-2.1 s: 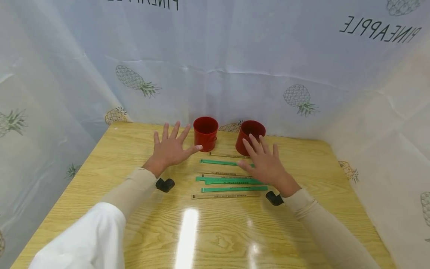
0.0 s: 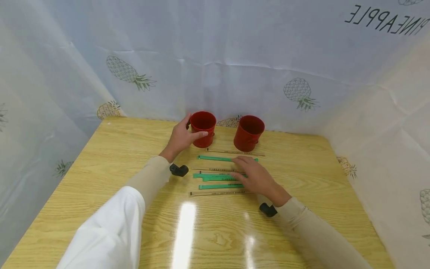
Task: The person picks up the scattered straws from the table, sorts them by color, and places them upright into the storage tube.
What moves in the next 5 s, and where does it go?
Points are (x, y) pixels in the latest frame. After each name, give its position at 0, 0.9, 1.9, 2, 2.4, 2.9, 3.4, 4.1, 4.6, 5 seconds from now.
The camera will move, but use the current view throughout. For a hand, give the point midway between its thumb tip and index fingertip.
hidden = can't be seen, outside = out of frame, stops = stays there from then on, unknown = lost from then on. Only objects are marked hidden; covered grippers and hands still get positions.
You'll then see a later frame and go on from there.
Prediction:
brown paper-wrapped straw: (224, 170) (224, 170) (224, 171) (225, 172) (226, 173) (226, 156) (229, 144) (233, 130) (226, 107) (219, 98)
right hand: (232, 169) (236, 168) (238, 174) (239, 174) (241, 178) (241, 166) (240, 160) (235, 146) (225, 127) (218, 118)

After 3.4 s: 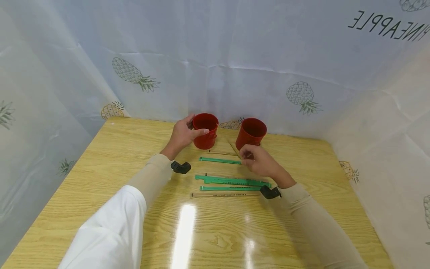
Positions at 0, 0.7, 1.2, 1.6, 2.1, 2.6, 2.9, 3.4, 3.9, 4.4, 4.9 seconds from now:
brown paper-wrapped straw: (232, 146) (235, 132) (229, 109) (222, 100) (213, 90) (203, 96) (202, 102) (199, 116) stops
right hand: (242, 161) (237, 147) (227, 129) (221, 120) (210, 108) (202, 111) (202, 116) (206, 120) (218, 134) (232, 148) (249, 168)

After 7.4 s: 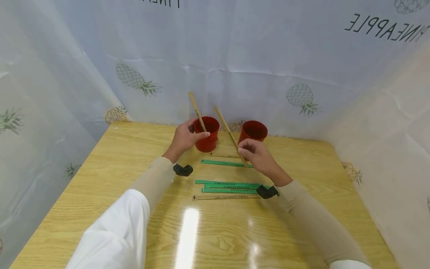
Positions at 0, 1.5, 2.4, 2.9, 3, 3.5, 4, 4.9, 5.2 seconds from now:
brown paper-wrapped straw: (232, 137) (208, 98) (202, 118) stops
right hand: (239, 152) (208, 115) (223, 133) (242, 173) (245, 179) (248, 196) (245, 198) (245, 200) (248, 197)

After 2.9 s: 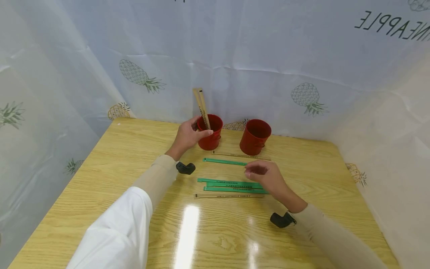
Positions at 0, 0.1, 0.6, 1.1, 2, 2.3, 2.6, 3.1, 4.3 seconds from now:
brown paper-wrapped straw: (229, 196) (229, 196) (229, 196) (229, 196) (228, 202) (231, 194) (237, 180) (244, 108) (203, 115)
right hand: (245, 173) (248, 179) (250, 195) (248, 197) (248, 200) (250, 197) (252, 188) (249, 129) (219, 107)

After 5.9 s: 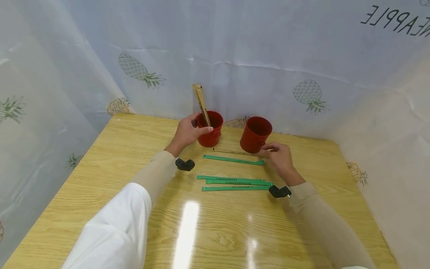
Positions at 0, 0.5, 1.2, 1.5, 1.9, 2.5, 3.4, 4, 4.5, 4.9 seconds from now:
brown paper-wrapped straw: (241, 153) (241, 153) (240, 154) (239, 154) (239, 153) (237, 121) (216, 92) (209, 111) stops
right hand: (262, 150) (260, 154) (258, 158) (258, 160) (259, 161) (243, 143) (216, 113) (215, 119) (228, 137) (241, 159)

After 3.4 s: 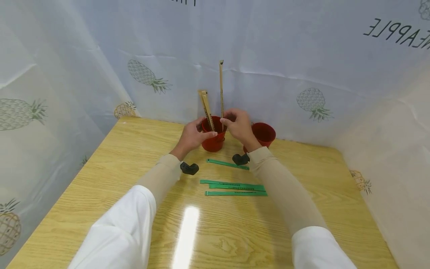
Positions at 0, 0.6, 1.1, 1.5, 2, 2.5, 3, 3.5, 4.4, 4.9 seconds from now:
brown paper-wrapped straw: (222, 97) (214, 116) stops
left hand: (213, 125) (213, 124) (214, 124) (213, 124) (214, 124) (210, 123) (221, 125) (245, 130) (257, 131) (259, 130)
right hand: (221, 118) (220, 123) (232, 142) (245, 164) (259, 188) (262, 194) (262, 195) (260, 195) stops

